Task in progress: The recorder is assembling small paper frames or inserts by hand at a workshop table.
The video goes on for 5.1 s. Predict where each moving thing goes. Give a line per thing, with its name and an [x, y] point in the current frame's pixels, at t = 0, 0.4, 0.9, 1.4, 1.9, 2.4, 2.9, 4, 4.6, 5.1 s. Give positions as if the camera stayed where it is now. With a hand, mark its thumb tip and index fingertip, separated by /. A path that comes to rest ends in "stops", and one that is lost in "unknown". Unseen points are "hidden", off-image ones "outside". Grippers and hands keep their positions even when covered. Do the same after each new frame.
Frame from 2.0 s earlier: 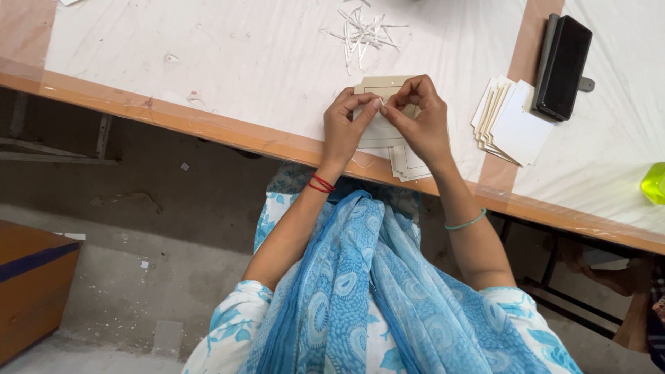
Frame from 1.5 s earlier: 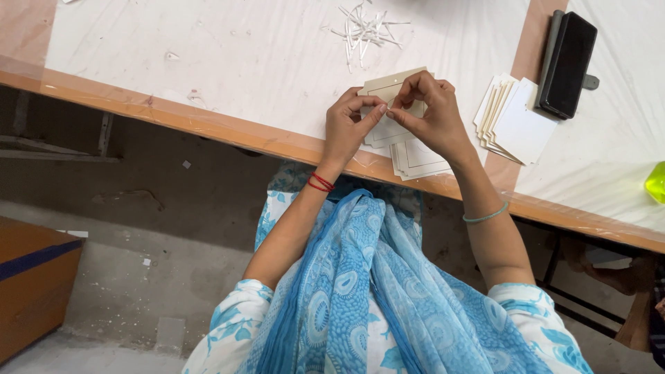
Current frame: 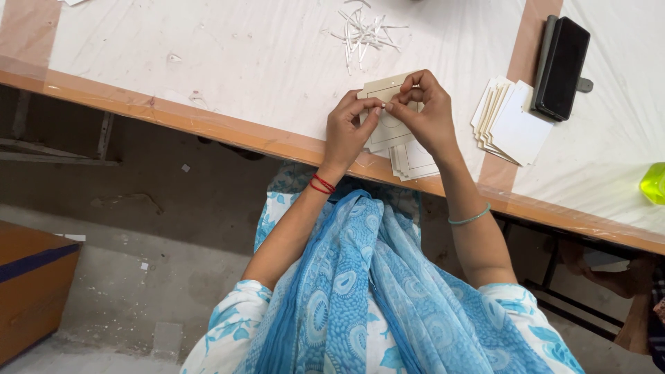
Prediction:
left hand: [379, 110]/[381, 104] [382, 111]/[382, 104] [382, 112]/[384, 104] [386, 115]/[387, 106] [387, 117]/[387, 108] [380, 110]/[379, 103] [374, 107]/[376, 101] [376, 110]/[375, 103] [381, 116]/[380, 84] [380, 116]/[382, 86]
right hand: [387, 104]/[404, 91] [387, 106]/[405, 89] [387, 106]/[407, 87] [391, 109]/[403, 85] [394, 113]/[399, 88] [382, 115]/[388, 107] [379, 113]/[381, 106] [391, 107]/[402, 107] [392, 99]/[410, 101] [388, 96]/[406, 99]

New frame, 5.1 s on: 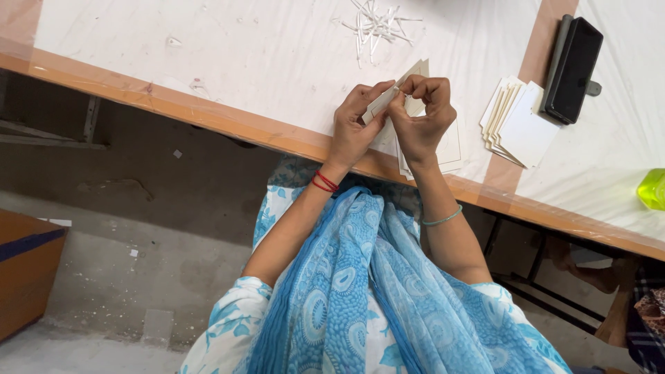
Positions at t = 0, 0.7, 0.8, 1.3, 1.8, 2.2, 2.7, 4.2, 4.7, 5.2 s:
cream notched card: [396, 97] [395, 96] [395, 100] [390, 146] [389, 153] [397, 146] [390, 160] [406, 168] [410, 163] [417, 146]
short white tie: [398, 89] [397, 87] [397, 92] [398, 117] [398, 146] [409, 139] [405, 142] [408, 146] [410, 148] [444, 123]
left hand: [387, 112]/[392, 81] [386, 114]/[394, 82] [383, 117]/[394, 86] [389, 132]/[396, 124] [396, 139]/[395, 139] [401, 127]/[402, 131] [401, 131]/[403, 136] [400, 148]/[400, 140] [401, 151]/[401, 144] [390, 155]/[400, 130]
right hand: [397, 91]/[416, 96] [398, 89]/[416, 92] [400, 90]/[419, 91] [404, 136]/[429, 135] [399, 149]/[420, 145] [407, 145]/[417, 134] [409, 151]/[418, 141] [410, 148]/[420, 140] [408, 151]/[422, 148] [423, 184]/[419, 138]

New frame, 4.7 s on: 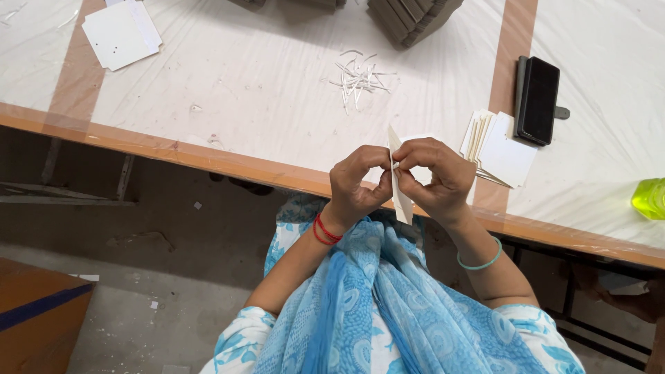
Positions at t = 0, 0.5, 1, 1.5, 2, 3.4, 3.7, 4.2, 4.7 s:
cream notched card: [398, 177] [398, 158] [469, 141] [612, 112] [509, 149] [505, 142] [505, 141] [504, 144] [501, 146]
short white tie: [396, 164] [423, 142] [448, 123] [486, 126] [516, 128] [499, 122] [503, 123] hidden hidden
left hand: [390, 168]/[387, 160] [379, 171]/[383, 148] [439, 136]/[468, 118] [562, 100]/[625, 81] [504, 141]/[517, 125] [494, 121]/[496, 116] [496, 123]/[499, 116] [497, 126]/[497, 114] [402, 95]/[411, 86]
right hand: [395, 167]/[405, 162] [406, 187]/[396, 149] [494, 141]/[487, 119] [641, 114]/[632, 101] [537, 143]/[522, 133] [544, 111]/[550, 105] [528, 111]/[540, 104] [505, 119]/[539, 108] [496, 119]/[535, 106]

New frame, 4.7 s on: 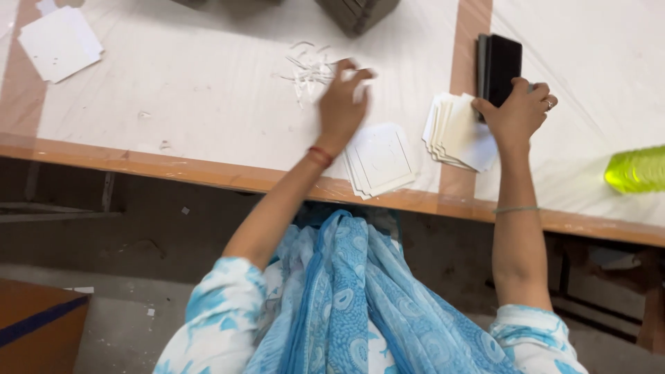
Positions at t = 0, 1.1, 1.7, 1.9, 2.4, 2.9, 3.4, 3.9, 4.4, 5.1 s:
short white tie: hidden [342, 68] [331, 69] [326, 74] [329, 69] [330, 69] [335, 82] [343, 74] stops
left hand: [366, 90]/[373, 80] [273, 111]/[279, 106] [327, 68]/[331, 60] [328, 65]/[329, 56] [329, 60]/[333, 62] [327, 58]/[334, 60] [338, 70]/[340, 69] stops
right hand: [471, 105]/[511, 89] [349, 75]/[349, 69] [346, 78]/[334, 72] [336, 86]/[325, 81] [340, 77]/[328, 71] [337, 78]/[331, 72] [337, 85]/[341, 67] [342, 81]/[354, 58] [345, 81]/[355, 57] [344, 75]/[360, 58]

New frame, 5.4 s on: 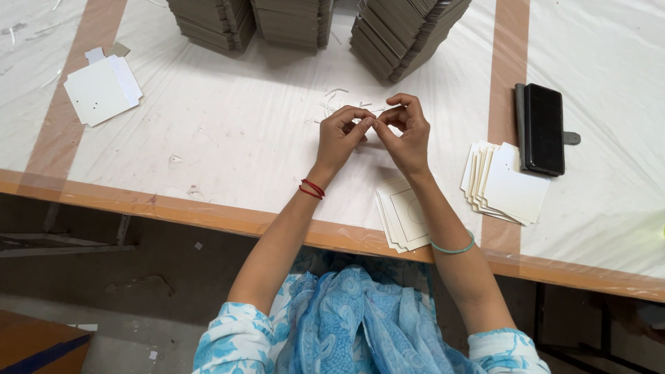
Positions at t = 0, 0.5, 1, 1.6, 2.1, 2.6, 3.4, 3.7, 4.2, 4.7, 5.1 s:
short white tie: [375, 118] [403, 106] [436, 95] [475, 90] [475, 89] [469, 89] [442, 98] [440, 100] [411, 109] [411, 111] [422, 116]
bunch of notched cards: [406, 216] [406, 216] [421, 222] [409, 158] [400, 170] stops
bunch of notched cards: hidden hidden [411, 241] [411, 241] [413, 229] [401, 206] [410, 198] stops
cream notched card: hidden hidden hidden [408, 148] [410, 148] [410, 148] [414, 134] [408, 120] [406, 116] [407, 117] [412, 121]
left hand: [370, 119]/[372, 119] [376, 131]/[378, 123] [419, 228]/[409, 166] [395, 155]/[400, 117] [413, 268]/[436, 216] [412, 240]/[433, 211] [410, 134]/[401, 105] [405, 113]/[399, 86] [407, 113]/[404, 108] [406, 112]/[404, 110] [416, 128]/[416, 118]
right hand: [374, 118]/[390, 102] [401, 105]/[411, 94] [435, 97]/[447, 94] [474, 90]/[482, 91] [473, 92]/[479, 93] [468, 91]/[473, 94] [442, 100]/[447, 97] [441, 100]/[450, 95] [412, 111]/[423, 101] [412, 111]/[419, 107] [426, 117]/[435, 109]

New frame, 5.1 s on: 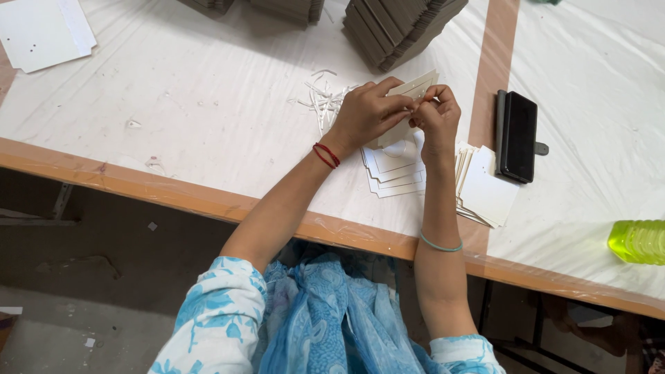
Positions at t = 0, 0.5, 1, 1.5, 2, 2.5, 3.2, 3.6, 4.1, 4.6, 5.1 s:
short white tie: [416, 103] [413, 105] [412, 104] [403, 102] [401, 98] [405, 99] [427, 97] [427, 97] [427, 97] [422, 97] [412, 93]
cream notched card: [405, 107] [405, 107] [405, 106] [404, 99] [403, 98] [406, 99] [419, 100] [421, 100] [421, 100] [420, 99] [403, 109]
left hand: [409, 114]/[410, 104] [407, 115]/[408, 105] [405, 113]/[404, 108] [400, 103]/[398, 98] [398, 97]/[396, 96] [401, 100]/[399, 96] [412, 112]/[423, 85] [417, 112]/[428, 89] [417, 112]/[427, 91] [414, 112]/[427, 90] [405, 96]/[413, 89]
right hand: [419, 105]/[428, 97] [415, 106]/[425, 98] [414, 105]/[424, 96] [402, 107]/[407, 100] [402, 100]/[404, 95] [407, 101]/[409, 100] [427, 101]/[445, 104] [429, 100]/[447, 106] [428, 99]/[446, 105] [424, 99]/[442, 104] [412, 96]/[437, 92]

